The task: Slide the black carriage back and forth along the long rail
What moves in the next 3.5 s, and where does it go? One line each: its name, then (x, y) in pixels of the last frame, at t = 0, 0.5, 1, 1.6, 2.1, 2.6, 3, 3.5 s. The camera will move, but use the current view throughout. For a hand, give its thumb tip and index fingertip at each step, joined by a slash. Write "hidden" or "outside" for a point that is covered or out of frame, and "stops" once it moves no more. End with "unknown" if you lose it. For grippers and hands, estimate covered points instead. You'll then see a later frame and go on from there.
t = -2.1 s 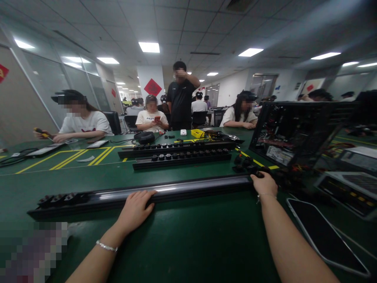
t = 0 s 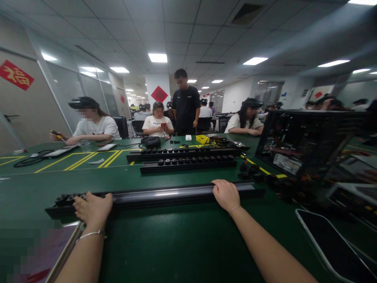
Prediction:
small black carriage: (95, 197) (95, 196) (98, 196) (98, 197) (100, 197) (102, 196) stops
left hand: (110, 192)/(88, 194) (107, 193)/(82, 194) (107, 194)/(86, 196) (109, 194)/(95, 196) unknown

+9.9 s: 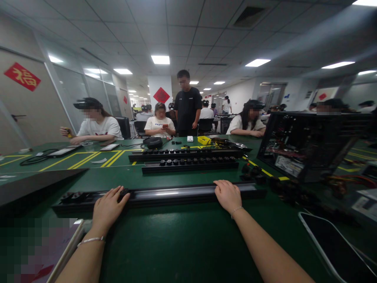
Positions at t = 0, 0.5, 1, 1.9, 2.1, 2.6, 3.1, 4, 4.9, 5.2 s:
small black carriage: (124, 193) (125, 194) (127, 193) (129, 193) (130, 193) (131, 193) (134, 192) (137, 193) (141, 193) (141, 193)
left hand: (126, 195)/(122, 188) (127, 196)/(124, 187) (129, 196)/(125, 187) (130, 196)/(128, 186) (130, 197)/(129, 187) (133, 197)/(131, 187) (135, 196)/(133, 186) (138, 198)/(137, 187) (142, 205)/(136, 190) (142, 206)/(137, 190)

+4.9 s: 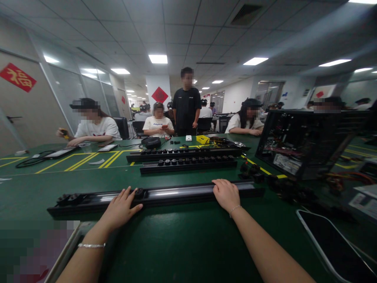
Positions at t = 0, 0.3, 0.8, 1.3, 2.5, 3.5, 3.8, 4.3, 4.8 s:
small black carriage: (139, 193) (139, 193) (139, 193) (142, 193) (146, 193) (148, 192) (149, 193) (150, 192) (152, 192)
left hand: (140, 205)/(135, 190) (140, 206)/(135, 190) (140, 206)/(136, 190) (140, 207)/(138, 192) (143, 207)/(142, 191) (145, 207)/(144, 191) stops

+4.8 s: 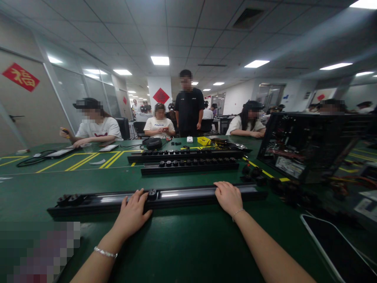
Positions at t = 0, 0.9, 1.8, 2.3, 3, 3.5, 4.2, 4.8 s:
small black carriage: (153, 193) (155, 194) (155, 194) (155, 194) (158, 194) (160, 194) stops
left hand: (148, 209)/(147, 194) (149, 211)/(151, 194) (152, 211)/(153, 193) (152, 212)/(153, 194) (155, 211)/(155, 194) (156, 212)/(156, 194) (155, 212)/(158, 193) (157, 211)/(159, 195)

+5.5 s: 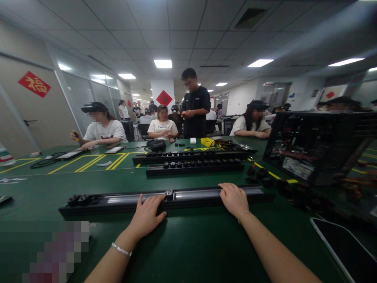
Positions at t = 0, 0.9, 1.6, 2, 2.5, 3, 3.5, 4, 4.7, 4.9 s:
small black carriage: (169, 194) (173, 194) (174, 194) (175, 195) (177, 194) (179, 194) (180, 194) stops
right hand: (223, 190)/(218, 186) (188, 209)/(182, 198) (186, 209)/(177, 198) (187, 209)/(178, 199) (189, 207)/(180, 198) (190, 206)/(181, 198) (192, 206)/(182, 198) (193, 205)/(183, 198) stops

